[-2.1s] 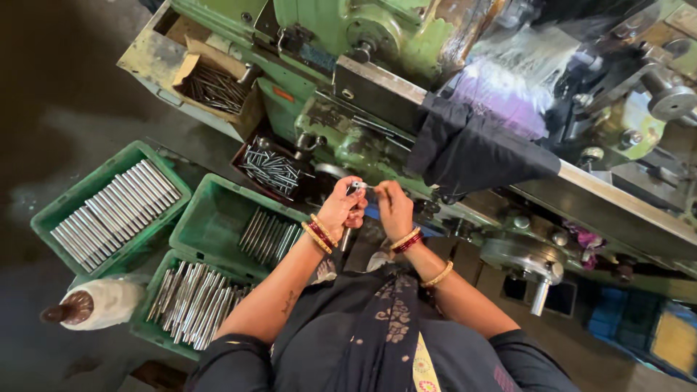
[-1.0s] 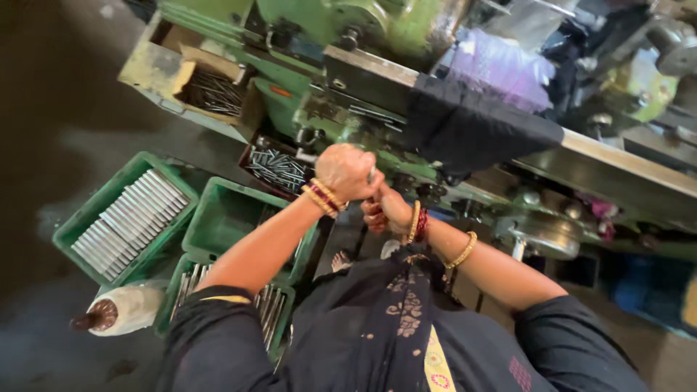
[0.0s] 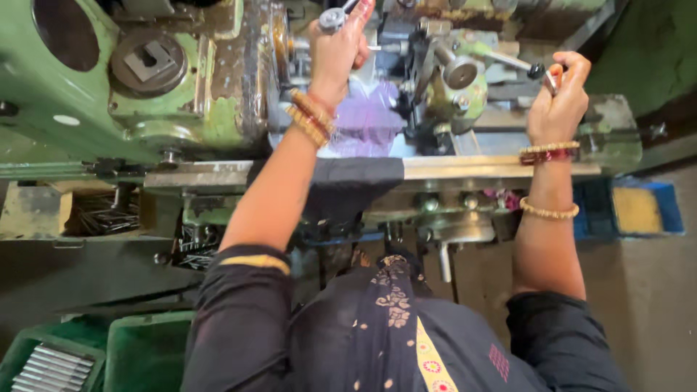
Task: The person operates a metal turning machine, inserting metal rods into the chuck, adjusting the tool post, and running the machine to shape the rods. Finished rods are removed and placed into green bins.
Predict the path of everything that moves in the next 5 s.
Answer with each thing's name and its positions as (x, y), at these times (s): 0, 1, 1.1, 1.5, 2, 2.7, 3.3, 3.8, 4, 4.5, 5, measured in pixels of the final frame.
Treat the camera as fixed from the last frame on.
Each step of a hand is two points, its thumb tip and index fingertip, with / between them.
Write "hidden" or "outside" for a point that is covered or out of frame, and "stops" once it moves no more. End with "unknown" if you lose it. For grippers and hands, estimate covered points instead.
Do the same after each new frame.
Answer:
steel rod: (288, 200) (368, 70) (366, 65) (363, 66) (365, 68) (363, 61) (360, 51) (360, 51) (352, 39) (352, 39) hidden
steel rod: (374, 48) (365, 73) (362, 89) (363, 91) (364, 92) (363, 87) (355, 79) (351, 80) (348, 77) hidden hidden
round steel clamp collar: (332, 20) (334, 66) (335, 62) (332, 65) (335, 67) (332, 64) (324, 64) (322, 65) (318, 55) hidden hidden
round steel clamp collar: hidden hidden hidden hidden hidden hidden hidden hidden hidden (339, 46) (190, 259)
small metal key wrench: (551, 81) hidden hidden hidden hidden hidden hidden (573, 80) hidden hidden hidden
tailstock lever with black knob: (503, 59) (491, 73) (497, 63) (500, 65) (501, 64) (501, 56) (495, 54) (504, 38) (504, 38) (504, 38) hidden
left hand: (361, 18)/(359, 46) (346, 53)/(346, 56) (344, 58)/(345, 62) (336, 56)/(342, 65) (340, 58)/(347, 65) (335, 55)/(341, 60) (324, 52)/(333, 56) (322, 52)/(331, 55) (332, 47)/(337, 54) (351, 68)/(326, 40) (201, 252)/(189, 252)
right hand: (553, 74)/(554, 66) (520, 86)/(524, 83) (521, 83)/(525, 81) (531, 76)/(532, 74) (532, 74)/(532, 76) (530, 66)/(527, 70) (514, 84)/(516, 78) (575, 76)/(575, 56) (660, 126)/(662, 116) (544, 189)/(539, 185) (324, 244)/(323, 243)

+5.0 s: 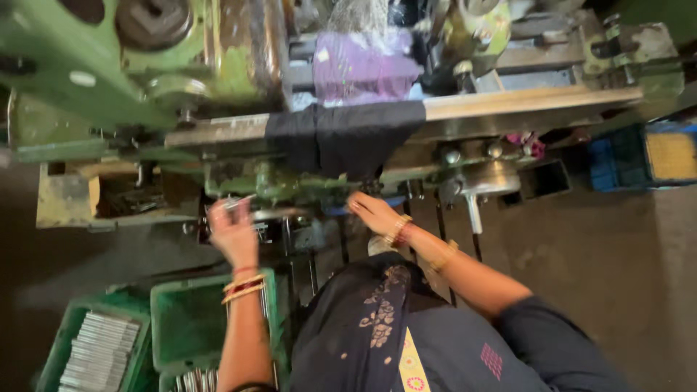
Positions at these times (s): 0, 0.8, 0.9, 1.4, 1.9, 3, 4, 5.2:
steel rod: hidden hidden (252, 252) (290, 239) (293, 271) (281, 298) (281, 298) hidden
steel rod: hidden hidden hidden hidden hidden (226, 325) (302, 216) hidden
round steel clamp collar: (232, 206) (299, 223) (309, 221) (326, 203) (414, 165) (391, 170) (351, 185) hidden
small metal key wrench: hidden hidden hidden hidden (425, 197) (410, 203) (378, 212) (345, 252)
left hand: (242, 201)/(231, 200) (299, 228)/(293, 222) (310, 216)/(298, 208) (323, 220)/(326, 220) (315, 244)/(322, 256) (246, 341)/(237, 344) (308, 211)/(307, 200) (327, 253)/(321, 240)
right hand: (356, 203)/(355, 204) (313, 215)/(316, 228) (318, 205)/(318, 215) (352, 192)/(352, 192) (426, 173)/(427, 174) (402, 173)/(404, 180) (361, 185)/(362, 195) (340, 238)/(343, 249)

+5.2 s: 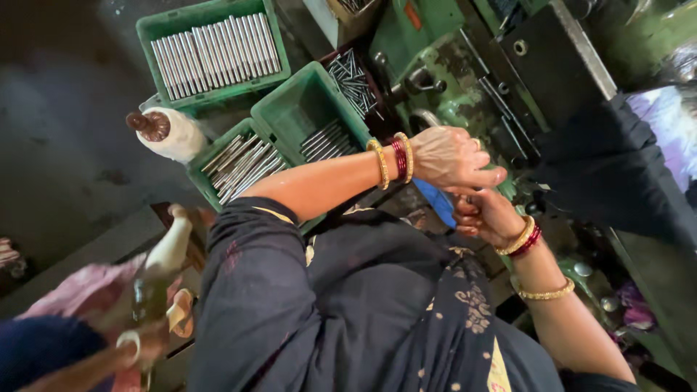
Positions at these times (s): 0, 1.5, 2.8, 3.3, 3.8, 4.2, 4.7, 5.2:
steel rod: hidden (459, 123) hidden hidden hidden (567, 169) hidden outside
round steel clamp collar: hidden (466, 129) hidden hidden hidden (547, 177) hidden outside
small metal key wrench: (462, 196) (495, 252) (471, 264) (467, 269) (549, 262) (649, 254) outside hidden
left hand: (479, 188)/(490, 173) (387, 117)/(361, 123) unknown
right hand: (470, 183)/(463, 193) (491, 244)/(486, 243) (472, 256)/(470, 257) (470, 259)/(467, 260) (458, 264)/(455, 265) (523, 314)/(513, 313) outside outside

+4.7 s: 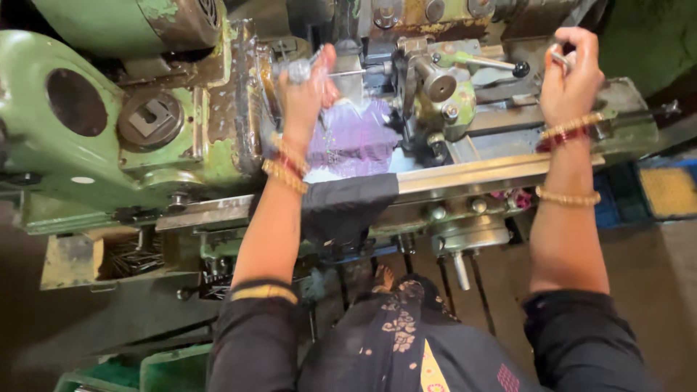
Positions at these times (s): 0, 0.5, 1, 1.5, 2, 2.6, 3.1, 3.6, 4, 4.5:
steel rod: (340, 74) (340, 74) (361, 51) (353, 87) (355, 77) (354, 79) hidden hidden hidden outside
steel rod: (317, 109) (351, 54) (366, 45) (349, 66) (357, 53) (338, 46) (338, 46) hidden hidden hidden
round steel clamp collar: (325, 49) (325, 49) (333, 49) hidden hidden hidden (277, 17) outside outside outside
round steel clamp collar: (298, 72) (359, 49) (336, 48) (324, 63) (328, 60) (306, 53) (306, 53) hidden hidden hidden
small metal key wrench: (560, 59) hidden hidden hidden hidden hidden hidden (386, 243) (385, 248) hidden
tailstock lever with black knob: (489, 62) (488, 67) (488, 66) (482, 64) (478, 51) (472, 25) (472, 25) hidden hidden hidden
left hand: (326, 60)/(327, 84) (359, 76)/(360, 82) (333, 73)/(338, 76) (328, 80)/(334, 84) (323, 77)/(332, 82) (330, 75)/(335, 79) (338, 90)/(314, 68) (279, 252)/(271, 249) (366, 267)/(353, 254) (376, 296)/(368, 280)
right hand: (554, 57)/(558, 44) (517, 77)/(513, 69) (514, 87)/(510, 91) (516, 78)/(517, 81) (507, 85)/(509, 81) (672, 117)/(677, 103) (530, 173)/(526, 168) (390, 243)/(384, 249) (384, 235)/(380, 243) (381, 272)/(390, 280)

